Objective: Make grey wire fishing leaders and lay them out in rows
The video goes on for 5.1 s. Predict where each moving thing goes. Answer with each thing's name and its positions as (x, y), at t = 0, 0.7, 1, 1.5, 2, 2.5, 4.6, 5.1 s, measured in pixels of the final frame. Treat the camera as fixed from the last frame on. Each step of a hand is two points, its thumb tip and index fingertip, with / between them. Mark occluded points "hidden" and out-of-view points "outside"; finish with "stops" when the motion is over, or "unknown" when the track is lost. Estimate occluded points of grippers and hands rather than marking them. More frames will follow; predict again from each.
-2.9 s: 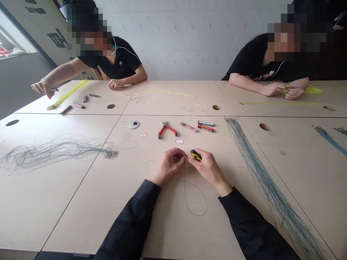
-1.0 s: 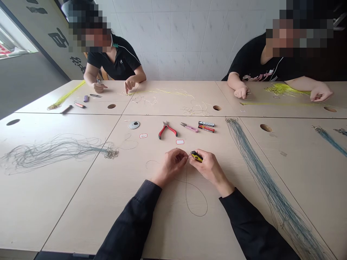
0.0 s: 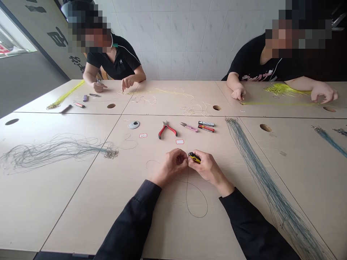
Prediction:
yellow and black lighter: (195, 157) (192, 158) (192, 158) (192, 159) (193, 160) (194, 157) hidden (243, 114)
grey wire leader: (196, 217) (197, 216) (197, 215) (197, 216) (197, 216) (198, 215) hidden (264, 173)
right hand: (189, 160)/(194, 163) (190, 152)/(199, 166) (190, 154)/(199, 165) (191, 152)/(199, 166) stops

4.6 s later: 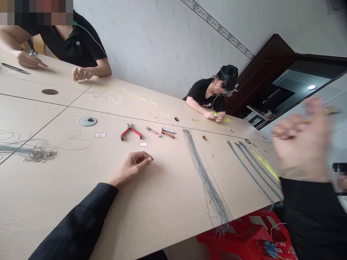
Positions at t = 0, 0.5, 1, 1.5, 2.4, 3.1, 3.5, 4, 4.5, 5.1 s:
yellow and black lighter: (325, 112) (193, 127) (186, 128) (186, 128) (142, 140) (52, 167) (52, 169) (64, 168) (84, 156) (169, 153)
grey wire leader: hidden hidden hidden hidden hidden hidden hidden outside (40, 158) (98, 158)
left hand: (152, 160)/(150, 165) (152, 155)/(150, 163) (152, 154)/(149, 163) (151, 154)/(151, 162) (151, 160)/(153, 163) (154, 162)/(156, 161) (152, 164)/(155, 160) (154, 164)/(156, 161) (152, 164)/(153, 164) (147, 161)/(152, 154)
right hand: (278, 108)/(272, 113) (187, 127)/(190, 129) (184, 130)/(182, 128) (184, 130)/(182, 128) unknown

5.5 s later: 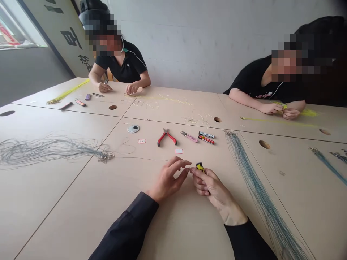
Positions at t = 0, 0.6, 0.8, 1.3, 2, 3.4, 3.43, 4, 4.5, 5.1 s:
left hand: (186, 170)/(191, 165) (187, 170)/(188, 171) (188, 170)/(188, 172) (183, 167)/(187, 168) (183, 168)/(188, 168) (184, 171)/(190, 172) stops
right hand: (192, 168)/(200, 177) (193, 168)/(190, 170) (192, 167)/(190, 172) (191, 167)/(194, 175) (197, 171)/(197, 173) stops

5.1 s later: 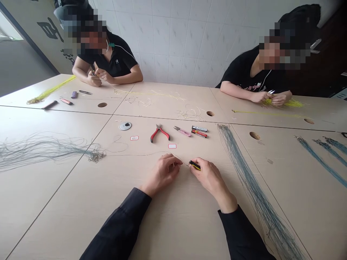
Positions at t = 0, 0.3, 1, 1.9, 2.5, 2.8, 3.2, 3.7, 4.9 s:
right hand: (191, 166)/(190, 165) (191, 167)/(189, 164) (189, 167)/(189, 165) (186, 166)/(185, 167) (185, 162)/(187, 169) stops

